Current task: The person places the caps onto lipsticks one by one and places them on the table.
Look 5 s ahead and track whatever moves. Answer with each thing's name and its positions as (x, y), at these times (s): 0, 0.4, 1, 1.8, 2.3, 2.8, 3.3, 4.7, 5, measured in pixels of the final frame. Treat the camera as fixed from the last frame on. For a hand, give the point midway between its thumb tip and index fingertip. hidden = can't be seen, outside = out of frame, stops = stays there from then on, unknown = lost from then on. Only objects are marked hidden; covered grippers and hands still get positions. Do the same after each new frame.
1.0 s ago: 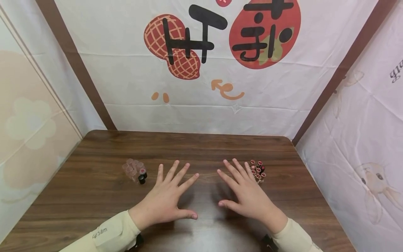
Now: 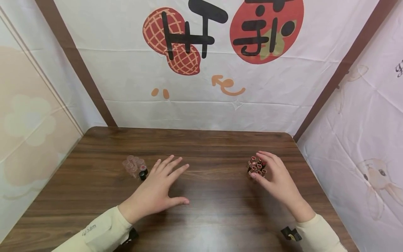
clear pink lipstick cap: hidden hidden hidden hidden (121, 163) (122, 165) (124, 164) (154, 148) (165, 149)
gold lipstick: hidden hidden (262, 175) (262, 175) (262, 175) (262, 174) (262, 175) (266, 166) (252, 162)
left hand: (181, 183) (166, 172) (133, 162) (113, 159) (114, 162) (118, 164) (120, 166) (148, 150) (159, 149)
right hand: (246, 165) (255, 163) (260, 169) (255, 177) (252, 178) (251, 178) (252, 178) (255, 172) (241, 169)

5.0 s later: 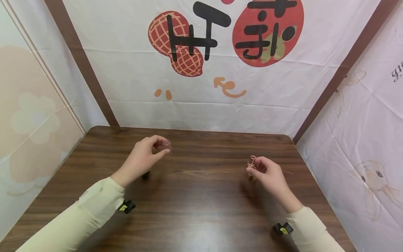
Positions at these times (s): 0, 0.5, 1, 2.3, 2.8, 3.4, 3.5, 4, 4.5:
clear pink lipstick cap: (167, 148) (182, 149) (195, 150) (199, 154) (200, 155) (199, 156) (198, 156) (200, 155) (191, 150)
gold lipstick: (253, 162) (227, 164) (207, 165) (200, 164) (200, 163) (199, 164) (198, 163) (200, 161) (190, 156)
left hand: (161, 148) (176, 150) (189, 150) (192, 158) (194, 158) (192, 159) (191, 159) (177, 165) (168, 184)
right hand: (241, 169) (218, 169) (198, 169) (189, 167) (190, 166) (189, 167) (188, 167) (188, 165) (180, 158)

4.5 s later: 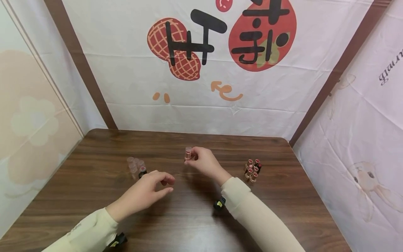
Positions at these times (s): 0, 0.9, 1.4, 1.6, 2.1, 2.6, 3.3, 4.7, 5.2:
clear pink lipstick cap: (188, 152) (180, 154) stops
gold lipstick: (188, 157) (180, 160) stops
left hand: (166, 185) (172, 199) (174, 200) (174, 201) (168, 197) (160, 191) (146, 179) (134, 177) (136, 178)
right hand: (178, 160) (172, 161) (172, 162) (172, 162) (175, 162) (189, 156) (216, 156) (256, 166) (254, 169)

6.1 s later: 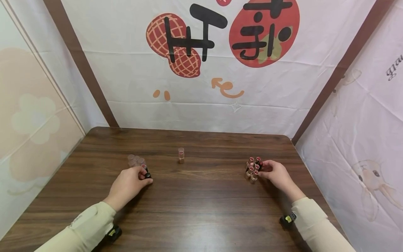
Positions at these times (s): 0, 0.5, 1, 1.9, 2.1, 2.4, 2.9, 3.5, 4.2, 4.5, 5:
black lipstick cap: (148, 176) (150, 177) (161, 175) (172, 162) (175, 160) (179, 156) (186, 150) (194, 145) (201, 147) (203, 149) (202, 150)
black lipstick with red tip: (259, 164) (260, 165) (260, 166) (265, 155) (261, 152) (249, 151) (231, 153) (214, 155) (204, 158) stops
left hand: (141, 179) (143, 179) (154, 177) (166, 164) (168, 162) (174, 159) (179, 154) (188, 147) (195, 149) (196, 151) (196, 152)
right hand: (251, 169) (251, 169) (250, 169) (255, 157) (250, 156) (239, 155) (222, 158) (204, 160) (195, 162) stops

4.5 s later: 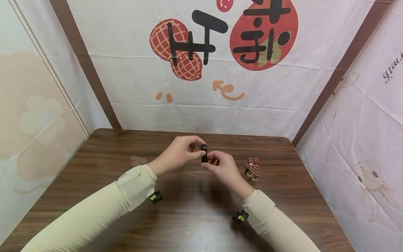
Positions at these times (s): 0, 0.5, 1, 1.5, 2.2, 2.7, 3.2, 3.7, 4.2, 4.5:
black lipstick cap: (204, 149) (204, 150) (204, 151) (203, 152) (200, 153) (201, 148) (197, 150) (196, 152) stops
black lipstick with red tip: (205, 159) (204, 159) (204, 159) (203, 159) (200, 159) (199, 154) (196, 156) (195, 158) stops
left hand: (197, 151) (197, 153) (197, 155) (197, 155) (191, 158) (174, 175) (158, 189) (154, 193) (155, 194) (157, 194)
right hand: (195, 162) (195, 162) (194, 162) (193, 161) (190, 162) (190, 156) (187, 157) (187, 158) (186, 159) (187, 155)

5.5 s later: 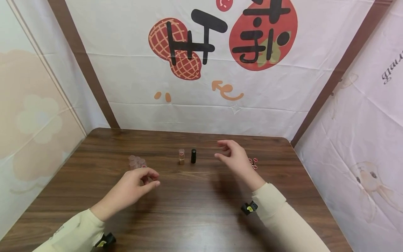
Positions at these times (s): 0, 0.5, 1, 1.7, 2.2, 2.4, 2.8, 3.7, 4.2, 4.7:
clear pink lipstick cap: hidden hidden hidden (131, 159) (132, 160) (131, 159) (129, 157) (144, 145) (155, 146) (168, 143)
gold lipstick: hidden hidden hidden hidden (254, 177) (254, 177) (255, 177) (257, 176) (262, 162) (234, 154)
left hand: (152, 180) (139, 163) (122, 152) (124, 157) (126, 160) (126, 160) (124, 157) (140, 146) (149, 146) (161, 144)
right hand: (208, 149) (227, 150) (239, 157) (246, 165) (248, 172) (247, 175) (246, 180) (248, 180) (251, 166) (224, 160)

